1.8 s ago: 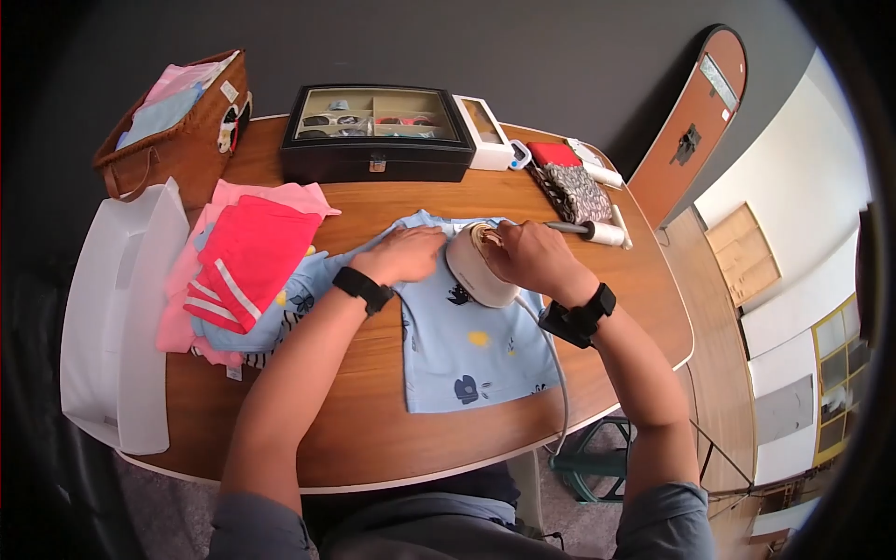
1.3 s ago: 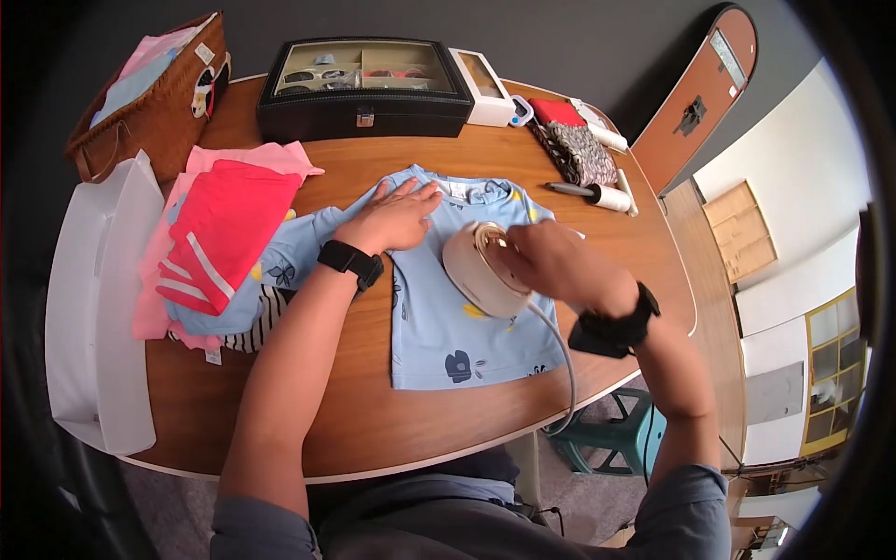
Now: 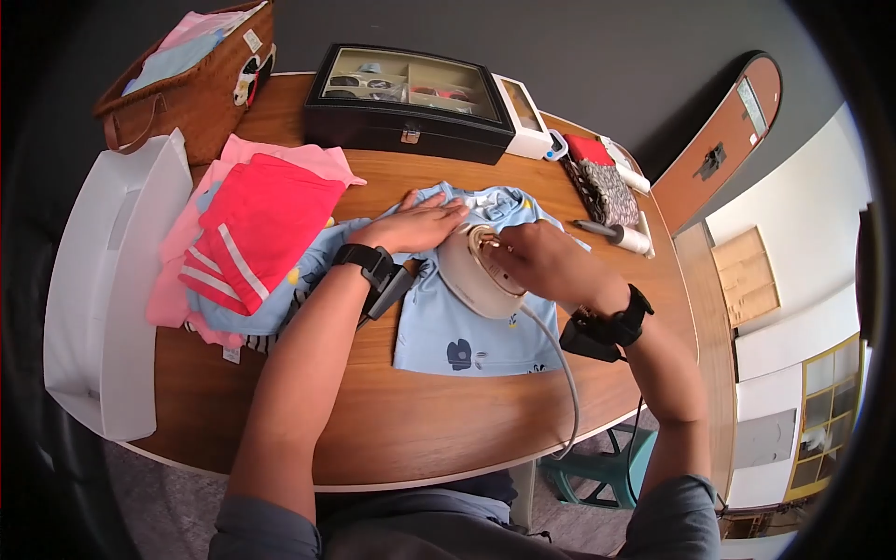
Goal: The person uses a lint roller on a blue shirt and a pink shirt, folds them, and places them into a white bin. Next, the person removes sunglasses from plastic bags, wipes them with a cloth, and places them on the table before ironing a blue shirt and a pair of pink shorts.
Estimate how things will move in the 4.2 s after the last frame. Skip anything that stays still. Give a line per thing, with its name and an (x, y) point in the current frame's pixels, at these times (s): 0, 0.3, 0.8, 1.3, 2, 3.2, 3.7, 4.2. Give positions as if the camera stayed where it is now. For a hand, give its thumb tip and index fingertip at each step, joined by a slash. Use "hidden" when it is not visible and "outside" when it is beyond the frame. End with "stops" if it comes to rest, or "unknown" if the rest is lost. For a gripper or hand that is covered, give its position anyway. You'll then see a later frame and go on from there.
light blue patterned T-shirt: (455, 300) (455, 300) (455, 300) (455, 300) (469, 299) (488, 268) (490, 258) (489, 265)
small cream corded iron: (482, 270) (467, 369) (613, 311) (630, 309) (630, 309) (630, 309) (630, 309) (621, 307)
left hand: (457, 219)/(463, 210) (458, 224)/(459, 210) (457, 227)/(456, 207) (457, 228)/(452, 203) (413, 230)/(401, 209) (425, 290)/(419, 264) (462, 351)/(483, 293) (502, 380)/(527, 329)
right hand: (489, 253)/(511, 261) (490, 385)/(512, 371) (632, 304)/(641, 315) (650, 291)/(667, 287) (540, 246)/(544, 241) (580, 287)/(581, 274) (540, 302)/(547, 277) (641, 315)/(657, 307)

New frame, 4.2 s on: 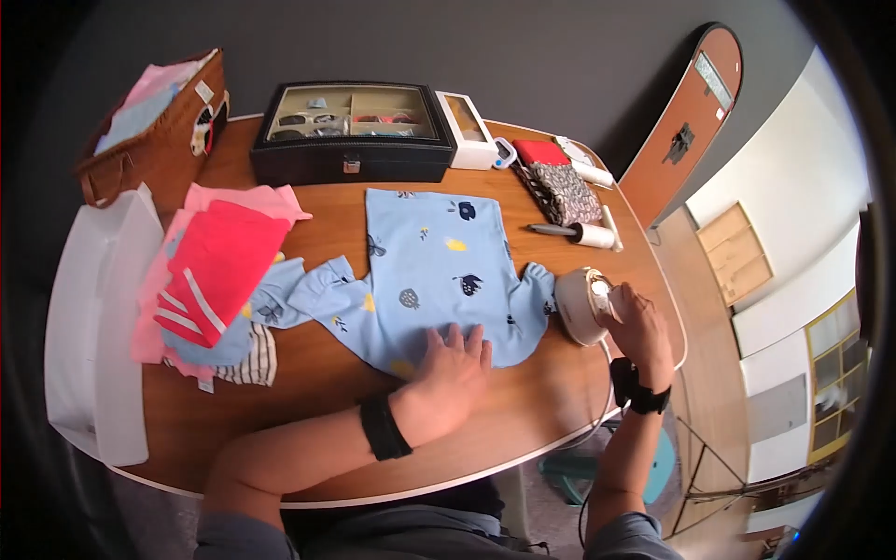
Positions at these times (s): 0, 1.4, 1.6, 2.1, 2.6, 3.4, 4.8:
light blue patterned T-shirt: (431, 280) (431, 280) (431, 280) (431, 280) (425, 291) (449, 288) (449, 307)
small cream corded iron: (588, 305) (528, 321) (549, 303) (562, 290) (477, 334) (490, 220) (407, 236)
left hand: (461, 393)/(480, 340) (471, 398)/(482, 354) (472, 401)/(483, 352) (473, 405)/(485, 354) (487, 429)/(492, 401) (479, 454)/(499, 416) (472, 418)/(469, 400)
right hand: (604, 311)/(621, 300) (557, 330)/(566, 293) (574, 306)/(580, 275) (584, 289)/(594, 261) (519, 348)/(511, 302) (512, 208)/(514, 191) (441, 227)/(443, 193)

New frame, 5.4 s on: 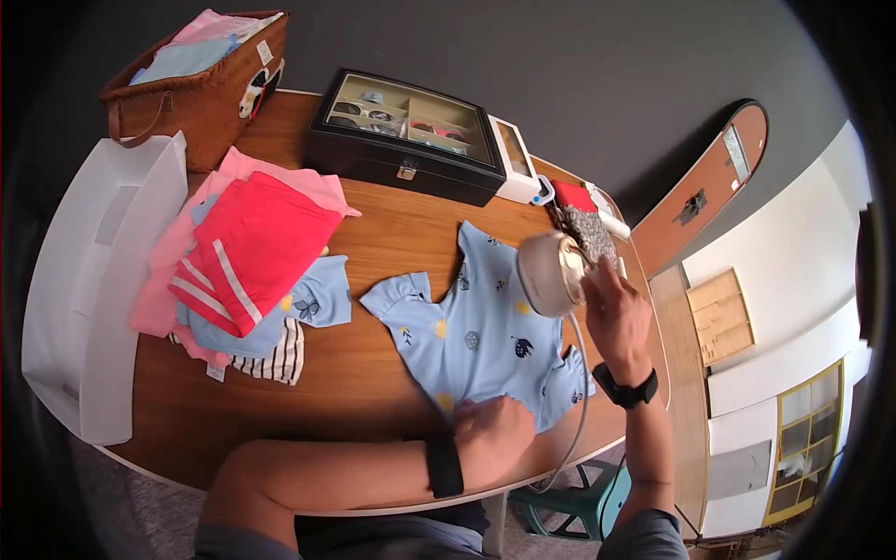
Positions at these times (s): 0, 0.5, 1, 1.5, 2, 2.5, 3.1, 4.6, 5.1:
light blue patterned T-shirt: (490, 329) (498, 331) (503, 333) (496, 324) (504, 326) (504, 328) (476, 323) (480, 317) (467, 347)
small cream corded iron: (553, 273) (620, 332) (627, 335) (627, 335) (627, 335) (639, 342) stops
left hand: (488, 436)/(488, 431) (494, 421)/(491, 423) (393, 277)/(395, 274) (385, 291)/(383, 280) (460, 344)/(456, 315) (442, 371)/(448, 336) (440, 398)/(438, 383) (429, 284)/(434, 257) (475, 329)/(443, 288)
right hand: (589, 285)/(600, 258) (642, 335)/(650, 319) (641, 333)/(654, 315) (586, 366)/(588, 355) (654, 330)/(665, 331) (658, 346)/(662, 348) (526, 411)/(514, 389) (537, 323)/(543, 311) (509, 339)/(514, 308)

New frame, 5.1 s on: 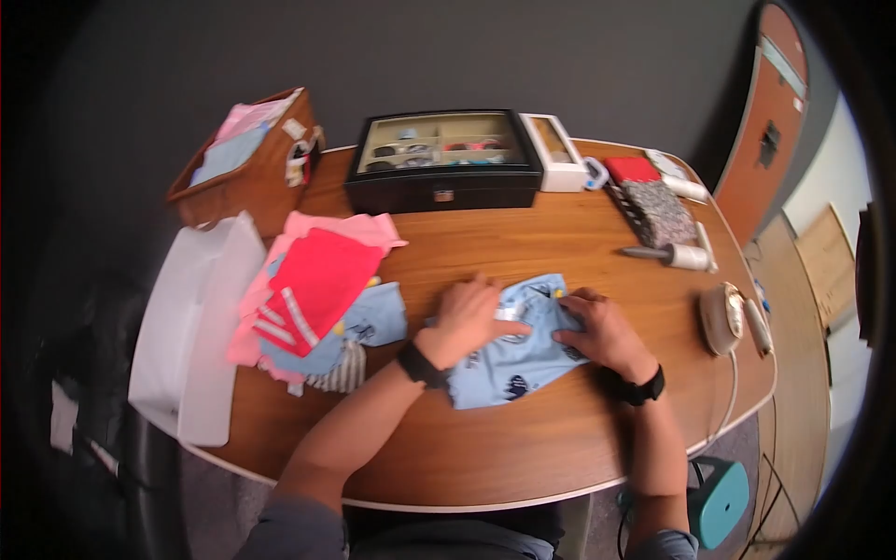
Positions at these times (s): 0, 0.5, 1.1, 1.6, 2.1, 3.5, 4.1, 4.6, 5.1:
light blue patterned T-shirt: (511, 350) (490, 384) (149, 277) (209, 282) (217, 275) (184, 279) (185, 287) (196, 294) (193, 300)
white storage bin: (193, 325) (193, 325) (193, 325) (193, 325) (193, 325) (194, 343) (189, 355) stops
left hand: (525, 331)/(490, 296) (495, 352)/(487, 340) (139, 250)/(143, 246) (201, 284)/(199, 301) (230, 287)/(211, 292) (226, 313)/(227, 298) (223, 313)/(211, 271) (234, 313)/(213, 284) (286, 285)/(267, 283)
right hand: (561, 337)/(563, 304) (547, 337)/(561, 298) (553, 319)/(569, 296) (551, 323)/(566, 300) (552, 323)/(572, 314) (555, 328)/(567, 313) stops

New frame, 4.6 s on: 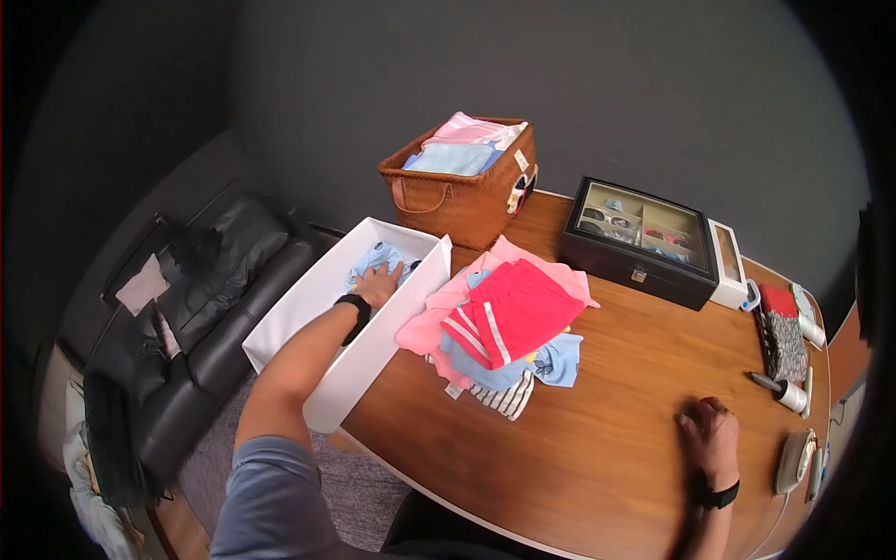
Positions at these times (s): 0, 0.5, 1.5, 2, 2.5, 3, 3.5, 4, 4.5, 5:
pink shorts with white stripes: (512, 312) (518, 311) (658, 414) (680, 417) (686, 410) (672, 411) (673, 401) (674, 391) (689, 405) (706, 399)
left hand: (409, 298)/(395, 263) (491, 300)/(472, 290) (684, 432)/(705, 391) (650, 377)/(669, 364) (652, 345)/(655, 330) (627, 413)/(644, 375) (597, 418)/(622, 350) (608, 423)/(580, 385) (612, 432)/(633, 379) (615, 422)/(640, 377)
right hand: (687, 419)/(698, 415) (685, 424)/(699, 417) (704, 409)/(695, 399) (717, 435)/(718, 412) (758, 405)/(762, 377) (729, 417)/(751, 402) (768, 402)/(772, 394) (702, 430)/(720, 412) (697, 427)/(716, 400) (753, 393)/(756, 396)

